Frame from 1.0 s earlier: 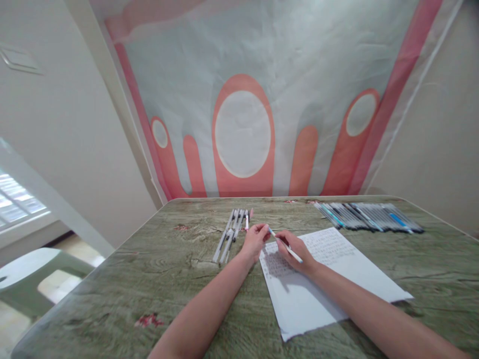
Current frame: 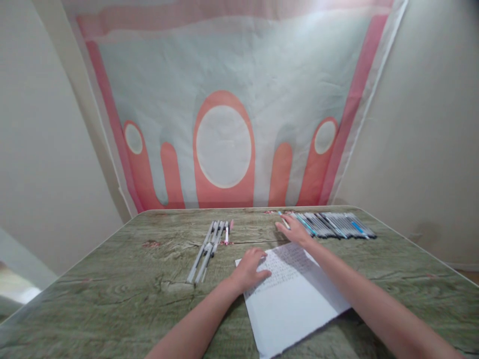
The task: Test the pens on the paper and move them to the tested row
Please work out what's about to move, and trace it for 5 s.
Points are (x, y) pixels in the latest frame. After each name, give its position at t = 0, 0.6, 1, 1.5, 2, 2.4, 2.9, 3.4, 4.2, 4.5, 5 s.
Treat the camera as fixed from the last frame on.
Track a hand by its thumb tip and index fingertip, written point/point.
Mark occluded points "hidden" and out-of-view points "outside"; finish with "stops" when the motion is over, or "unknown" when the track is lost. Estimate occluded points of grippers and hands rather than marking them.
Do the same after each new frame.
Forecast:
white pen: (285, 221) (290, 225) (293, 227) (297, 230) stops
clear pen barrel: (203, 266) (203, 266) (203, 266) hidden hidden hidden (201, 269) (242, 240) (201, 235) (203, 235) (208, 237)
thin black pen refill: hidden hidden hidden (247, 246) (247, 246) (247, 246) (247, 246) (245, 236) (241, 242) stops
left hand: (270, 276)/(270, 258) (272, 281)/(274, 264) (275, 292)/(275, 267) (237, 254)/(238, 252) (209, 264)/(208, 259) (209, 271)/(207, 259) (211, 263)/(212, 259) (248, 246)/(246, 244) (205, 233)/(204, 234) (209, 233)/(207, 233) (213, 233)/(213, 234)
right hand: (280, 225)/(280, 218) (293, 233)/(293, 223) (272, 221)/(272, 219) (260, 234)/(258, 233) (260, 236)/(258, 234) (261, 237)/(258, 235) (260, 237)/(257, 234) (248, 250)/(249, 252) (252, 249)/(249, 247) (251, 250)/(248, 249) (252, 246)/(250, 245)

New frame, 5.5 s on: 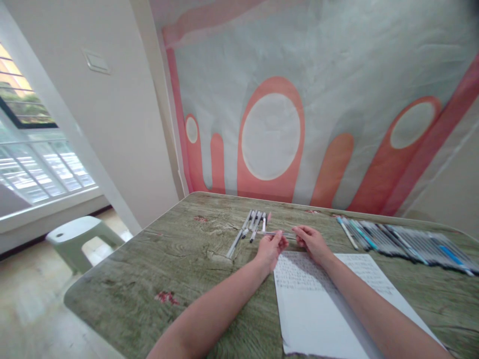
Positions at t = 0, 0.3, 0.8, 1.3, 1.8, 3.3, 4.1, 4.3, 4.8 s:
clear pen barrel: (272, 233) (275, 233) (284, 234) (297, 236) (300, 232) (290, 234) (288, 234) (289, 234) (286, 230)
left hand: (281, 231)/(282, 234) (277, 229)/(280, 232) (281, 231)/(286, 238) (280, 232)/(282, 242) (253, 241)/(252, 237) (279, 232)/(281, 231) stops
right hand: (296, 230)/(293, 232) (300, 227)/(291, 230) (293, 236)/(286, 233) (298, 232)/(292, 227) (299, 230)/(296, 223) (292, 237)/(290, 231) (288, 241)/(283, 235) (289, 240)/(284, 234) (298, 232)/(295, 228)

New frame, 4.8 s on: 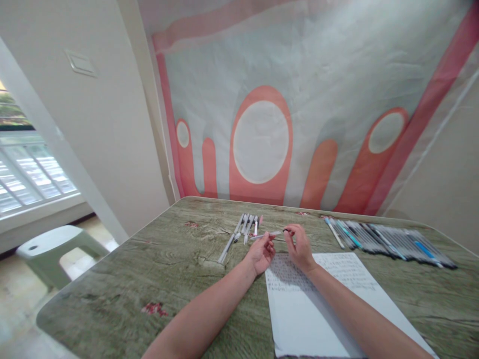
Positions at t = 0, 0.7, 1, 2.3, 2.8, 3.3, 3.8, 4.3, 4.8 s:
sheet of paper with writing: (327, 300) (327, 300) (327, 300) (327, 300) (327, 300) (327, 300) (327, 300) (327, 300) (318, 293)
clear pen barrel: (277, 233) (276, 234) (271, 236) (269, 236) (269, 236) (269, 237) (269, 236) (276, 236) (346, 246)
left hand: (268, 234)/(272, 236) (268, 233)/(272, 237) (268, 234)/(269, 236) (269, 235)/(269, 235) (269, 235)/(269, 235) (270, 235)/(269, 235) (270, 236)/(270, 235) (277, 237)/(282, 237) (298, 277)/(299, 262)
right hand: (287, 235)/(285, 230) (284, 236)/(282, 233) (283, 237)/(282, 236) (284, 236)/(285, 245) (285, 235)/(285, 244) (284, 237)/(284, 246) (284, 237)/(286, 246) (280, 236)/(272, 229) (334, 236)/(333, 237)

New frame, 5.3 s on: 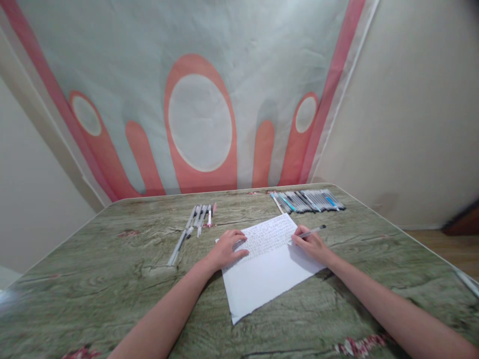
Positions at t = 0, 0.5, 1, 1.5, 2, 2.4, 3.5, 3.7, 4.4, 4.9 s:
clear pen barrel: (307, 234) (306, 236) (306, 236) (306, 235) (303, 229) (254, 218) (251, 223) (253, 221) (249, 221) (247, 221)
left hand: (247, 253)/(248, 241) (248, 253)/(248, 242) (247, 253)/(248, 241) (248, 253)/(249, 242) (248, 257)/(248, 244) (249, 259)/(249, 246) (204, 233)/(204, 235) (215, 227)/(216, 228) (226, 232)/(224, 230) (222, 228)/(221, 226)
right hand: (294, 238)/(297, 242) (294, 238)/(297, 242) (294, 238)/(297, 242) (294, 239)/(297, 242) (289, 232)/(291, 235) (245, 215)/(244, 219) (240, 221)/(240, 222) stops

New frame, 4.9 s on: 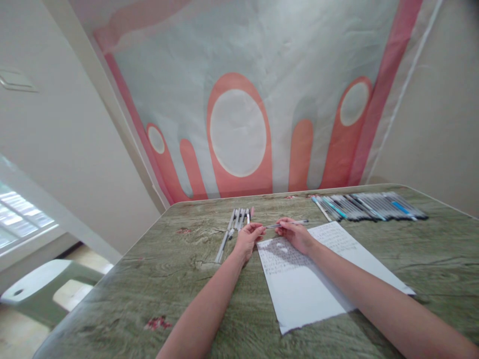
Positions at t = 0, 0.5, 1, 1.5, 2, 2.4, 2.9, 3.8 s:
clear pen cap: hidden hidden hidden hidden (231, 235) hidden hidden (261, 230)
left hand: (263, 229)/(261, 227) (260, 226)/(260, 224) (262, 228)/(262, 225) (262, 228)/(261, 225) (263, 229)/(262, 226) (242, 226)/(243, 226) (247, 231)/(245, 228) (260, 226)/(259, 228)
right hand: (283, 224)/(280, 224) (280, 224)/(278, 225) (278, 226)/(275, 227) (278, 227)/(275, 227) (277, 228)/(274, 229) (280, 225)/(277, 226) (278, 226)/(276, 227) (277, 227)/(269, 227)

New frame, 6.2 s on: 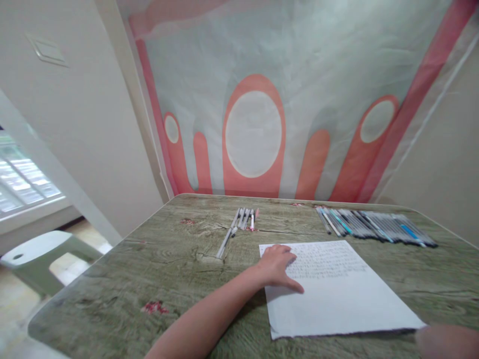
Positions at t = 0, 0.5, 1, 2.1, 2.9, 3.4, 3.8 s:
clear pen barrel: (224, 245) (224, 245) (224, 245) (219, 245) (248, 223) (223, 220) (228, 217)
thin black pen refill: (276, 231) (271, 232) (266, 233) (262, 232) (263, 221) (261, 227) (261, 228)
left hand: (304, 295)/(298, 261) (306, 296)/(299, 261) (277, 263)/(277, 254) (223, 243)/(219, 243) (253, 219)/(253, 220) (227, 218)/(228, 218) (233, 217)/(233, 216)

